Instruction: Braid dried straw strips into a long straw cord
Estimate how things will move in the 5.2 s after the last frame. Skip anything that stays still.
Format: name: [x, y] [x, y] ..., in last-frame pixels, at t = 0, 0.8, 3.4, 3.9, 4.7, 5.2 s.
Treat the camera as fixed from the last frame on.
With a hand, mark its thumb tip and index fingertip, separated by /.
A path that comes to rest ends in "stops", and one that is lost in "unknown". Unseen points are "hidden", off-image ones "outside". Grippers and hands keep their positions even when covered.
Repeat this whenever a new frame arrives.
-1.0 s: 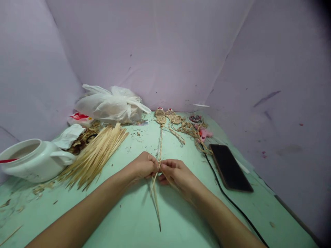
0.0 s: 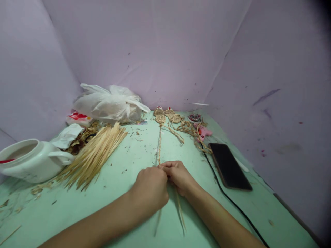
long straw strip: hidden hidden [105, 130] [83, 191] [122, 194] [125, 183]
left hand: [165, 186]/[166, 187] [154, 173]/[155, 175] [108, 114]/[106, 115] [129, 164]/[133, 161] [148, 170]/[148, 172] [149, 167]/[151, 167]
right hand: [158, 169]/[158, 171] [165, 173]/[161, 176] [158, 171]/[161, 177] stops

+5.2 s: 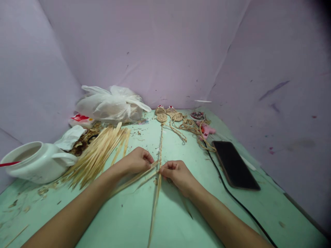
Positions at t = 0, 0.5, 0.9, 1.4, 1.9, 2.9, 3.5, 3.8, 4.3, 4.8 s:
long straw strip: [127, 184] [156, 172] [178, 212] [176, 211] [181, 210] [183, 211] hidden hidden hidden hidden
left hand: [150, 168]/[153, 167] [149, 174]/[153, 175] [158, 172]/[157, 175] [161, 171]/[157, 173] [168, 170]/[159, 173] [161, 171]/[158, 173] [159, 174]/[159, 177] [161, 176]/[161, 179] [166, 176]/[162, 179] [164, 175]/[162, 179]
right hand: [161, 172]/[162, 175] [159, 170]/[160, 174] [159, 171]/[160, 175] [159, 170]/[160, 173] [161, 172]/[163, 173] [162, 168]/[164, 171] [167, 173]/[165, 178] [166, 181]/[165, 186] [170, 167]/[172, 177] [160, 170]/[163, 174]

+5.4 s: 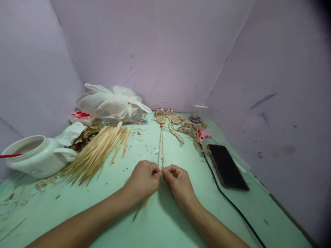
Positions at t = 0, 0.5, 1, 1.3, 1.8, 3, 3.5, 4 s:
left hand: [160, 173]/[157, 182] [163, 188]/[163, 190] [159, 177]/[159, 180] [156, 177]/[154, 180] [159, 179]/[158, 182] [156, 178]/[154, 184] [160, 170]/[161, 169] [158, 180]/[159, 184]
right hand: [162, 171]/[163, 175] [162, 169]/[163, 173] [160, 175]/[160, 178] [163, 177]/[161, 181] [161, 194]/[157, 195] [159, 174]/[158, 179] [161, 172]/[164, 179] [168, 180]/[166, 185]

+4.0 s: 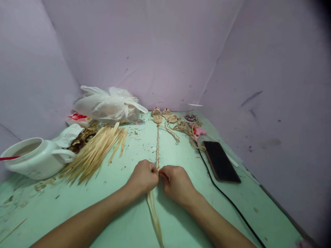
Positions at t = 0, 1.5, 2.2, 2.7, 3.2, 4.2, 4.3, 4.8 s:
left hand: [155, 177]/[155, 180] [160, 175]/[159, 181] [157, 183]/[152, 193] [145, 181]/[136, 185] [94, 122]/[77, 95] [121, 140]/[134, 126] [125, 145]/[135, 131] [144, 142]/[145, 136]
right hand: [165, 176]/[162, 181] [160, 172]/[160, 175] [158, 173]/[159, 175] stops

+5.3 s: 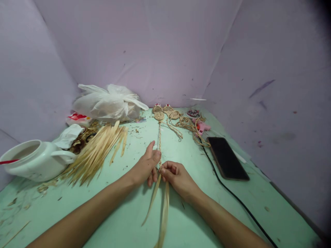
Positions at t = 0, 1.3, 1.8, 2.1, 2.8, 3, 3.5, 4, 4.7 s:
left hand: [161, 150]/[152, 140] [154, 175]/[155, 179] [157, 147]/[155, 151] [155, 145]/[154, 149] [167, 176]/[165, 178] [162, 176]/[158, 180] [159, 179]/[156, 183] [163, 178]/[161, 180] [159, 181]/[157, 188]
right hand: [159, 168]/[162, 175] [159, 172]/[161, 175] [161, 173]/[162, 175] [161, 172]/[162, 174] [159, 174]/[162, 173] [162, 176]/[163, 176] [169, 186]/[167, 189] [162, 187]/[171, 199] [161, 175]/[164, 180]

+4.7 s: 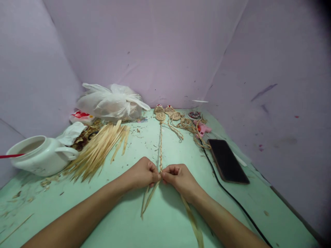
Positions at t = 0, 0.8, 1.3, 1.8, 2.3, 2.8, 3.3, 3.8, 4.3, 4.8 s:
flat straw strip: [125, 142] [125, 142] [125, 142] [125, 142] [125, 142] [125, 142] [125, 142] [125, 142] [125, 142] [132, 161]
thin straw strip: [116, 152] [118, 157] [120, 160] [123, 168] [127, 177] stops
left hand: [159, 181]/[157, 187] [122, 151]/[114, 155] [124, 147]/[124, 149] [151, 171]/[144, 178] [160, 198]/[165, 187] [161, 177]/[159, 183] [158, 181]/[154, 183] [166, 177]/[160, 184] [160, 180]/[152, 189] [133, 143]/[125, 149]
right hand: [161, 175]/[164, 179] [159, 173]/[162, 179] [159, 173]/[162, 178] [160, 173]/[162, 177] [159, 172]/[162, 175] [159, 175]/[160, 176] [166, 185]/[166, 191] [170, 167]/[171, 175] [162, 173]/[165, 181] [158, 175]/[162, 183]

